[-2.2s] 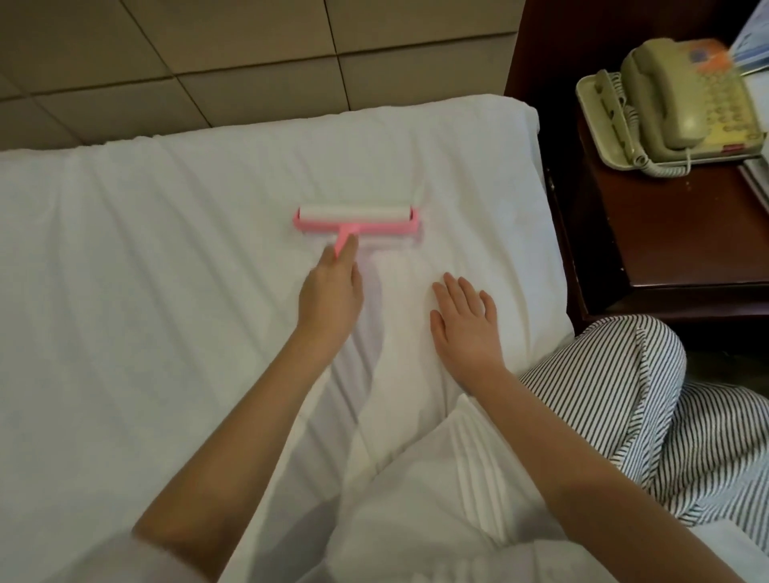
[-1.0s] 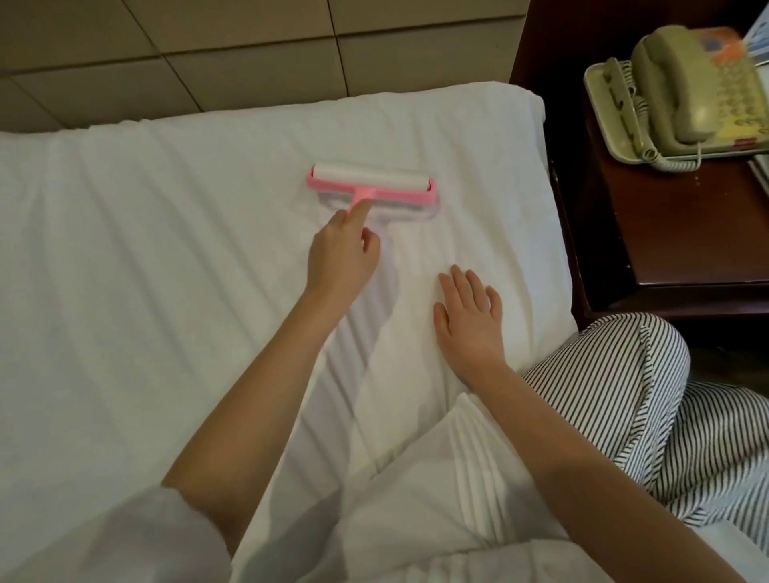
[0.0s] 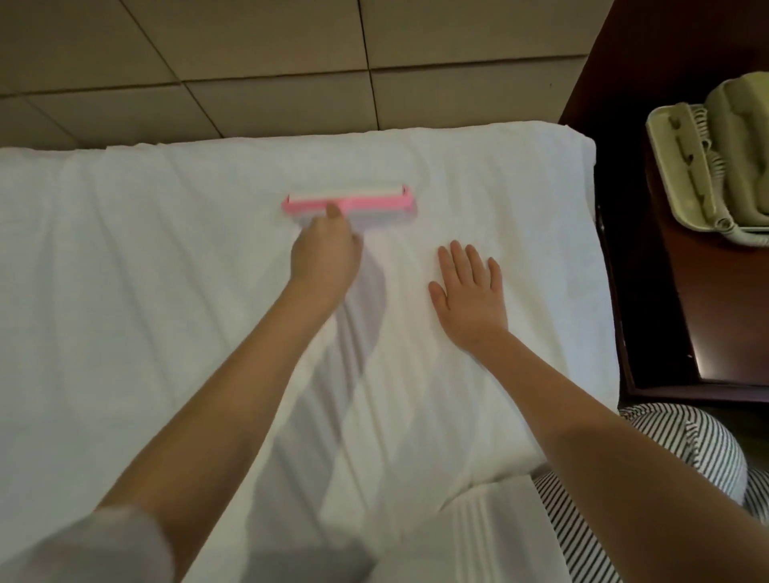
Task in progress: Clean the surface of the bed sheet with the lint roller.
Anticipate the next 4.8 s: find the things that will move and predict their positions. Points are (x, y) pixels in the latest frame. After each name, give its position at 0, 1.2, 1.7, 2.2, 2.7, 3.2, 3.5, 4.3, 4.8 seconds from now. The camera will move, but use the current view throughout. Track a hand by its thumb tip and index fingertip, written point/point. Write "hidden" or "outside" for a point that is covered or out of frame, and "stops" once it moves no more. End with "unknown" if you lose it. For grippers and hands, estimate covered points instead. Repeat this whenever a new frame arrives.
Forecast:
pink lint roller: (347, 202) (353, 175) (355, 170) (342, 267) (349, 220) (356, 238) (339, 409) (364, 318) (360, 378)
left hand: (345, 228)/(326, 201) (345, 206)/(332, 173) (346, 187)/(335, 160) (332, 355)/(315, 295) (341, 255)/(332, 214) (347, 277)/(337, 238) (325, 439)/(322, 393) (341, 363)/(338, 313) (338, 423)/(335, 367)
right hand: (437, 280)/(445, 243) (415, 253)/(428, 224) (419, 252)/(427, 237) (433, 293)/(440, 266) (435, 352)/(438, 309) (437, 388)/(440, 341) (448, 398)/(447, 344) (457, 409)/(456, 366) (460, 414)/(457, 370)

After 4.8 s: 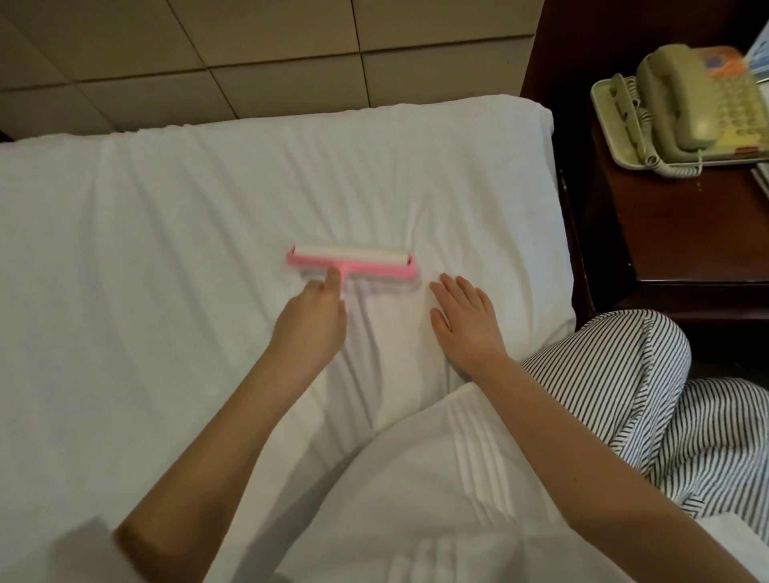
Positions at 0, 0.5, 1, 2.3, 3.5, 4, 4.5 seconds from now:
pink lint roller: (352, 263) (412, 295) (440, 252) (450, 264) (474, 226) (462, 286) (445, 394)
left hand: (334, 297)/(331, 257) (400, 331)/(401, 284) (422, 290)/(425, 243) (428, 295)/(438, 252) (458, 268)/(453, 223) (440, 326)/(434, 279) (438, 459)/(429, 396)
right hand: (436, 306)/(434, 276) (515, 275)/(537, 258) (549, 273)/(540, 288) (588, 268)/(587, 279) (525, 312)/(539, 271) (514, 373)/(537, 328) (562, 384)/(560, 396)

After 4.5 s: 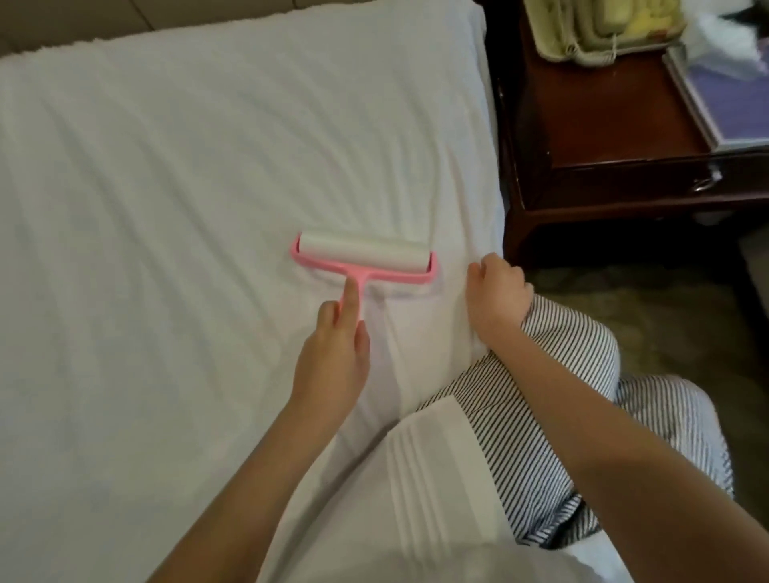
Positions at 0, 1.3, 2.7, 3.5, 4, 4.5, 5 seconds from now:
pink lint roller: (363, 262) (410, 174) (424, 190) (354, 273) (360, 219) (363, 226) (356, 314)
left hand: (361, 320)/(349, 266) (403, 223)/(393, 175) (423, 230)/(418, 182) (336, 326)/(340, 261) (357, 257)/(351, 211) (358, 273)/(351, 225) (350, 365)/(344, 307)
right hand: (480, 261)/(480, 274) (512, 270)/(510, 275) (457, 301)/(482, 261) (439, 332)/(473, 273) (441, 330)/(462, 281) (445, 330)/(465, 279) (449, 328)/(463, 281)

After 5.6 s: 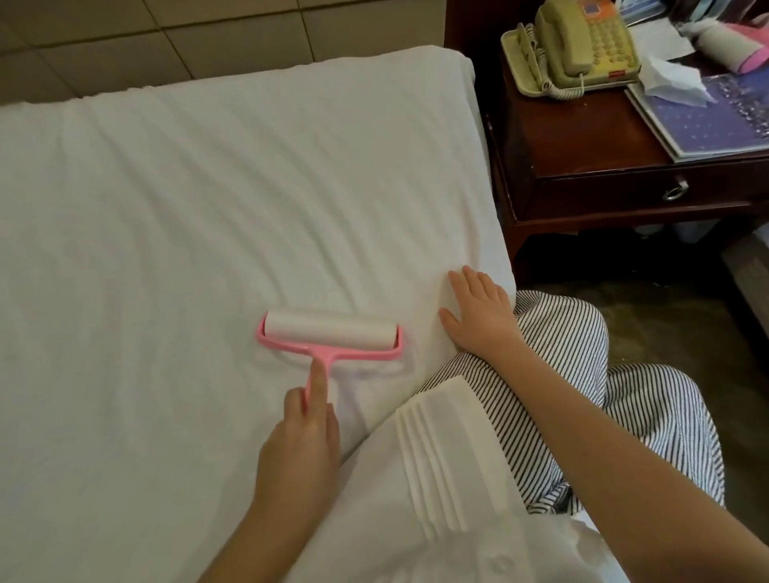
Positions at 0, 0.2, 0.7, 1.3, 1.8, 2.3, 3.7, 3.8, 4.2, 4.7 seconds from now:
pink lint roller: (329, 340) (346, 267) (340, 321) (317, 258) (352, 193) (347, 232) (327, 209) (327, 210) (322, 267) (320, 303)
left hand: (329, 444)/(320, 380) (342, 315)/(330, 268) (343, 364)/(332, 312) (297, 300)/(305, 259) (346, 214)/(344, 196) (341, 266)/(332, 228) (324, 239)/(314, 205) (326, 240)/(318, 208) (319, 296)/(310, 260) (322, 339)/(310, 294)
right hand: (442, 305)/(454, 264) (442, 308)/(450, 265) (438, 309)/(447, 266) (437, 312)/(446, 267) (408, 315)/(422, 274) (420, 312)/(432, 272) (420, 315)/(421, 279) (424, 314)/(427, 279) (417, 316)/(419, 279) (415, 310)/(420, 278)

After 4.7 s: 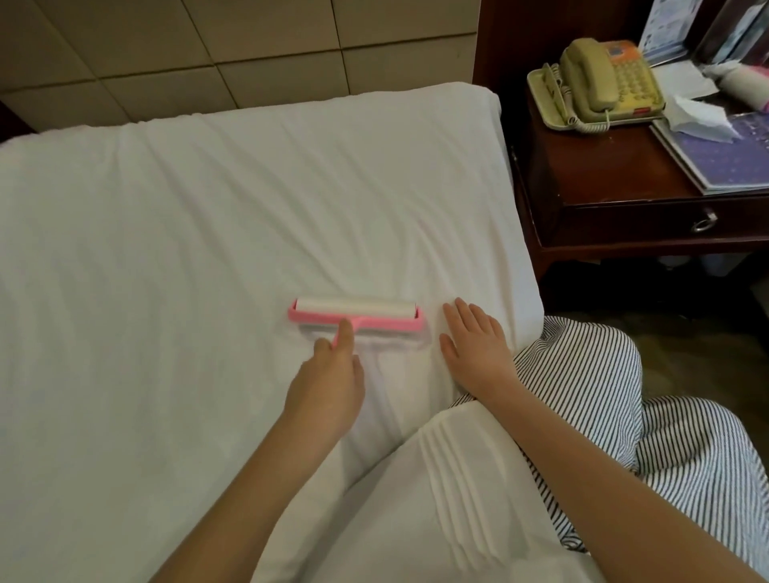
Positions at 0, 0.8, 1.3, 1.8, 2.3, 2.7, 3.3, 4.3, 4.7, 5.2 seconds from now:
pink lint roller: (356, 316) (368, 272) (368, 330) (333, 306) (350, 238) (342, 304) (347, 269) (352, 249) (356, 195) (359, 200)
left hand: (356, 351)/(346, 307) (359, 323)/(355, 269) (369, 380)/(360, 321) (319, 378)/(318, 319) (341, 275)/(338, 250) (331, 342)/(331, 305) (339, 304)/(334, 265) (344, 287)/(335, 242) (354, 242)/(349, 201) (354, 246)/(350, 206)
right hand: (444, 328)/(448, 298) (451, 333)/(456, 299) (456, 332)/(462, 305) (443, 336)/(443, 308) (439, 338)/(438, 307) (435, 341)/(435, 309) (426, 315)/(428, 285) (428, 279)/(430, 250) (436, 304)/(437, 282) (442, 310)/(441, 282)

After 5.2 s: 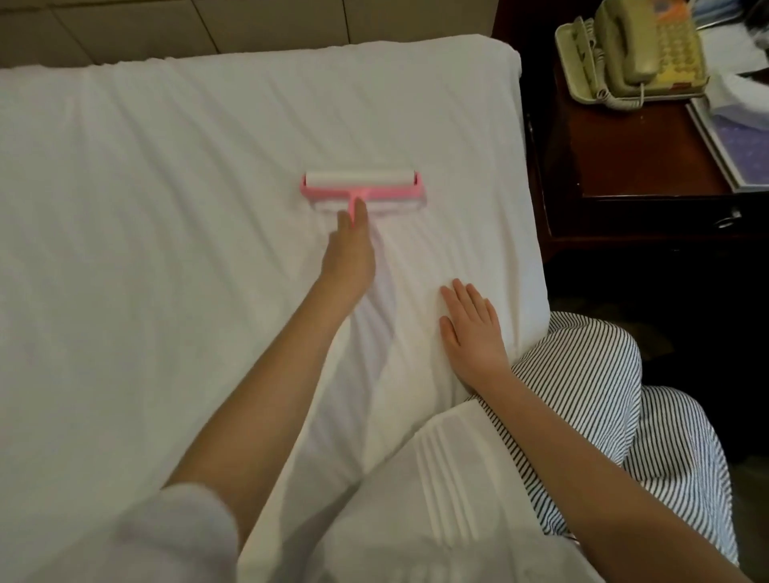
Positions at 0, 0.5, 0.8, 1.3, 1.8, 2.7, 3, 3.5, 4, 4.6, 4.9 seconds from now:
pink lint roller: (361, 189) (373, 276) (367, 175) (371, 165) (375, 233) (320, 128) (317, 216) (327, 140) (329, 118) (325, 112) (318, 160)
left hand: (354, 241)/(350, 194) (387, 327)/(373, 273) (373, 213)/(361, 176) (375, 209)/(366, 169) (383, 283)/(371, 232) (321, 170)/(311, 137) (317, 258)/(313, 216) (329, 172)/(322, 151) (334, 160)/(323, 128) (315, 133)/(317, 109) (307, 180)/(294, 160)
right hand: (446, 313)/(446, 282) (447, 313)/(446, 283) (449, 312)/(448, 282) (451, 312)/(450, 282) (451, 313)/(451, 282) (422, 229)/(426, 203) (397, 229)/(411, 195) (398, 227)/(410, 196) (406, 227)/(411, 195) (409, 210)/(413, 182) (396, 173)/(399, 145)

